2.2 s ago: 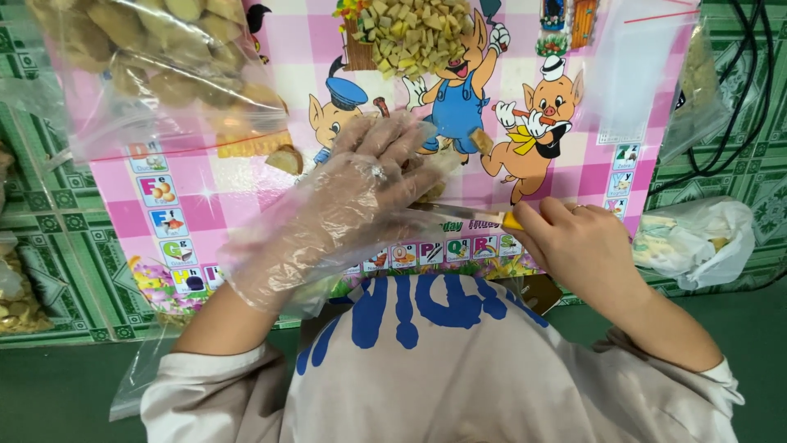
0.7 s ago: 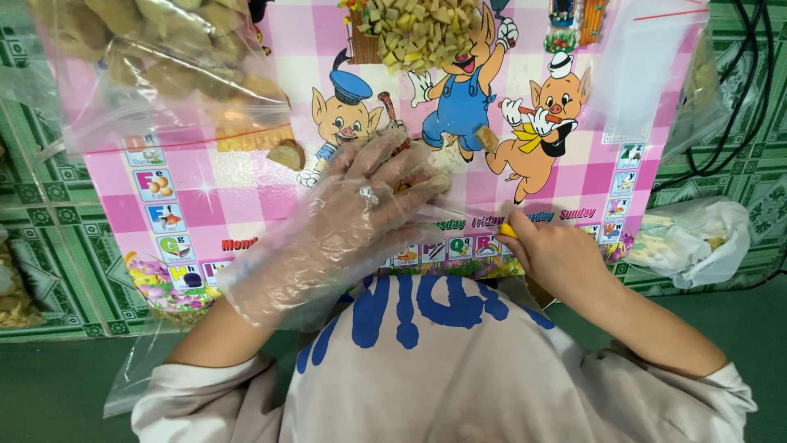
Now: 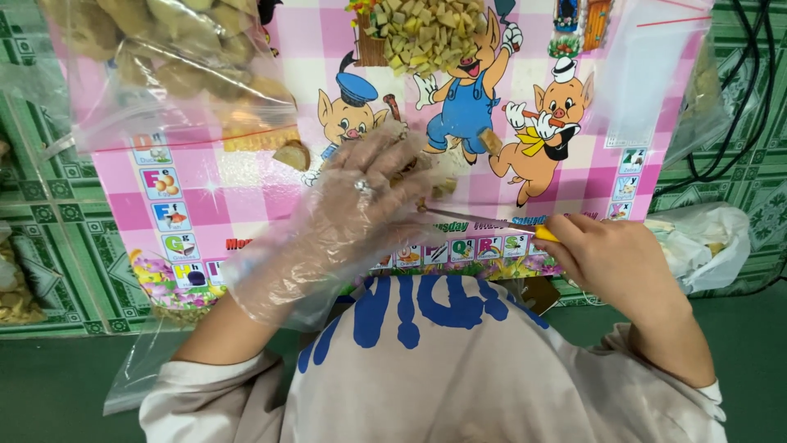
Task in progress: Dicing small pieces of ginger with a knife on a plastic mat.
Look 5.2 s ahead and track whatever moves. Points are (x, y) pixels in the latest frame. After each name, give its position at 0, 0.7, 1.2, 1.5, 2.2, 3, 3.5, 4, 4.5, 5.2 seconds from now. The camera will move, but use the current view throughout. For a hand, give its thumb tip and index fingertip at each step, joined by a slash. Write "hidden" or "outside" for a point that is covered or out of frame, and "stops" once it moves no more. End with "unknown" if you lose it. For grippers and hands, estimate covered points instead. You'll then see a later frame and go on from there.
yellow-handled knife: (510, 226) (502, 221) (496, 230) (505, 227) (488, 231) (508, 226) (506, 226) (499, 219) (499, 216) (484, 223)
left hand: (443, 232)/(442, 166) (431, 245)/(428, 161) (433, 243)/(429, 158) (439, 246)/(431, 157) (438, 249)/(438, 159) (433, 240)/(430, 166) (429, 246)/(429, 164) (429, 253)/(436, 170) (429, 251)/(424, 152) (419, 247)/(425, 150)
right hand: (544, 240)/(566, 238) (526, 235)/(550, 228) (513, 247)/(530, 239) (527, 244)/(546, 237) (504, 250)/(523, 254) (535, 244)/(564, 240) (530, 243)/(556, 240) (521, 235)/(544, 228) (521, 231)/(543, 223) (496, 242)/(515, 235)

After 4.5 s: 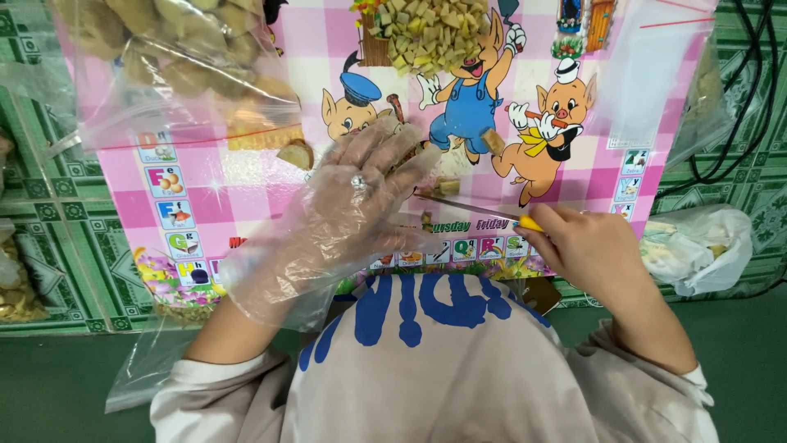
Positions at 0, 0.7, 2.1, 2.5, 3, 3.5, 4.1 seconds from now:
yellow-handled knife: (502, 215) (488, 223) (478, 229) (476, 232) (482, 234) (493, 229) (536, 218)
ginger slice cut into small cubes: (421, 192) (418, 191) (421, 191) (429, 194) (435, 203) (443, 199) (436, 199)
left hand: (433, 250)/(429, 151) (422, 246)/(430, 149) (437, 239)/(427, 153) (449, 247)/(433, 153) (449, 209)/(464, 177) (450, 251)/(452, 160) (453, 248)/(448, 171)
right hand: (524, 231)/(546, 223) (499, 242)/(518, 235) (490, 248)/(509, 240) (485, 251)/(506, 242) (491, 251)/(512, 238) (503, 249)/(515, 237) (545, 235)/(570, 240)

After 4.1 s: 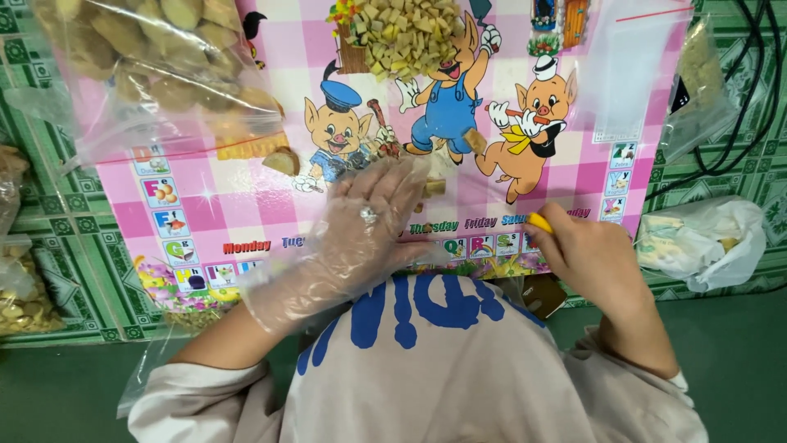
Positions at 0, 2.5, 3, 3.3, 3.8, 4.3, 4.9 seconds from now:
yellow-handled knife: (519, 215) (533, 171) (511, 228) (510, 229) (525, 207) (524, 201) (503, 224)
small ginger chunk: (435, 187) (435, 187) (435, 187) (435, 187) (452, 158) (450, 157) (427, 176)
left hand: (434, 246)/(418, 171) (362, 145)/(448, 126) (424, 203)/(419, 166) (421, 214)/(409, 160) (450, 224)/(440, 141) (445, 215)/(451, 128) (433, 222)/(420, 130)
right hand: (528, 231)/(553, 236) (541, 203)/(538, 208) (534, 248)/(535, 244) (533, 248)/(534, 246) (544, 235)/(553, 237) (545, 227)/(553, 229) (522, 244)/(544, 248)

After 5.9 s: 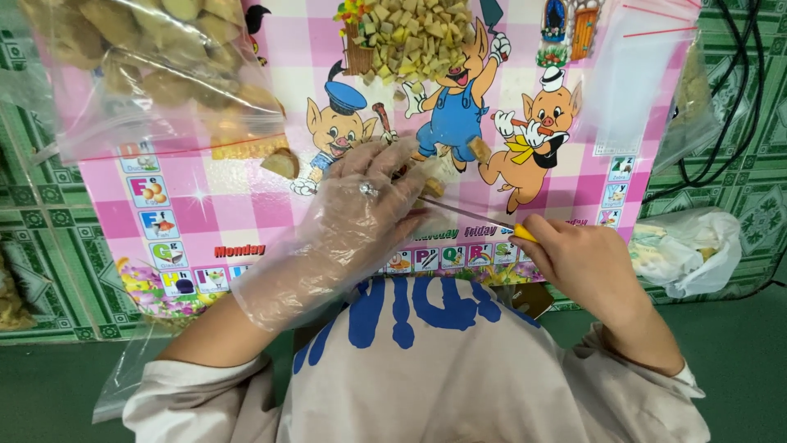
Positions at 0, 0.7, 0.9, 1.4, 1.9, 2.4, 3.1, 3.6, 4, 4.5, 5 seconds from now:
yellow-handled knife: (498, 223) (497, 224) (512, 219) (504, 225) (497, 231) (486, 227) (484, 228) (483, 231) (488, 235) (488, 233) (479, 220)
left hand: (428, 211)/(429, 162) (422, 204)/(424, 167) (423, 207)/(430, 157) (426, 208)/(430, 159) (426, 206)/(427, 153) (426, 215)/(427, 156) (424, 223)/(425, 159) (463, 230)/(476, 153) (517, 188)/(526, 112) (509, 185)/(519, 108) (442, 211)/(455, 163)
right hand: (517, 241)/(539, 239) (516, 244)/(530, 251) (531, 242)/(549, 240) (518, 247)/(540, 244) (514, 252)/(529, 257) (495, 245)/(513, 231) (493, 249)/(509, 226) (492, 248)/(505, 222) (491, 251)/(503, 224) (488, 249)/(504, 228) (494, 239)/(513, 250)

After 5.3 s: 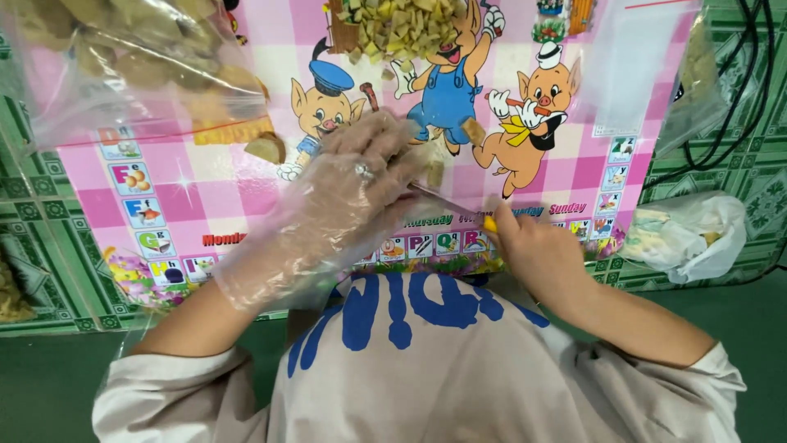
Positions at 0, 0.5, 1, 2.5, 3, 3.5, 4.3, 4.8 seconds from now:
yellow-handled knife: (473, 215) (470, 212) (466, 214) (463, 228) (472, 210) (458, 205) (454, 205) (484, 188)
left hand: (427, 200)/(430, 152) (416, 183)/(413, 155) (420, 179)/(419, 161) (401, 233)/(381, 144) (408, 225)/(364, 146) (405, 233)/(368, 150) (402, 210)/(378, 141) (395, 188)/(390, 140)
right hand: (487, 232)/(502, 208) (484, 230)/(499, 202) (483, 234)/(504, 217) (505, 238)/(470, 229) (517, 219)/(485, 209) (501, 207)/(457, 204) (485, 216)/(450, 203) (527, 195)/(492, 190)

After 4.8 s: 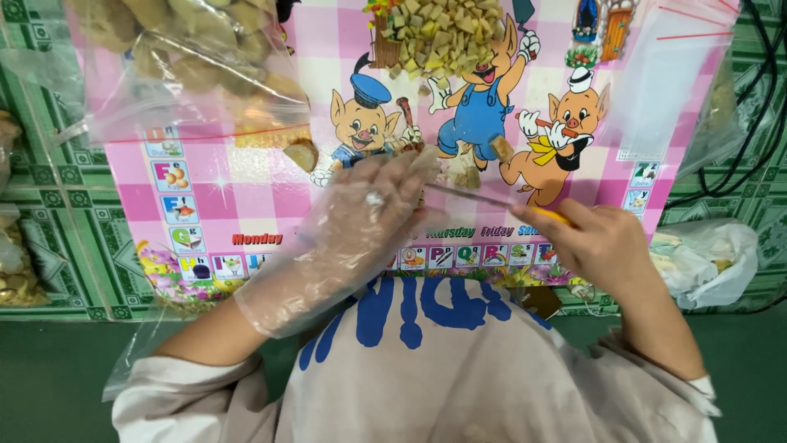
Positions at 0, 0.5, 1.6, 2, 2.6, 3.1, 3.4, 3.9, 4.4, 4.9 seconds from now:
yellow-handled knife: (510, 206) (579, 198) (535, 222) (539, 218) (533, 227) (528, 214) (530, 220) (529, 229) (522, 226) (512, 228)
left hand: (426, 201)/(429, 155) (402, 151)/(462, 88) (443, 231)/(445, 167) (456, 244)/(473, 169) (461, 239)/(463, 160) (464, 238)/(468, 166) (460, 238)/(471, 166) (456, 240)/(449, 155) (454, 239)/(451, 173) (445, 240)/(440, 182)
right hand: (552, 215)/(519, 208) (610, 216)/(580, 197) (574, 249)/(546, 228) (574, 245)/(549, 220) (571, 253)/(542, 223) (571, 230)/(538, 215) (559, 243)/(531, 212) (569, 237)/(534, 231) (559, 235)/(525, 229) (547, 242)/(514, 226)

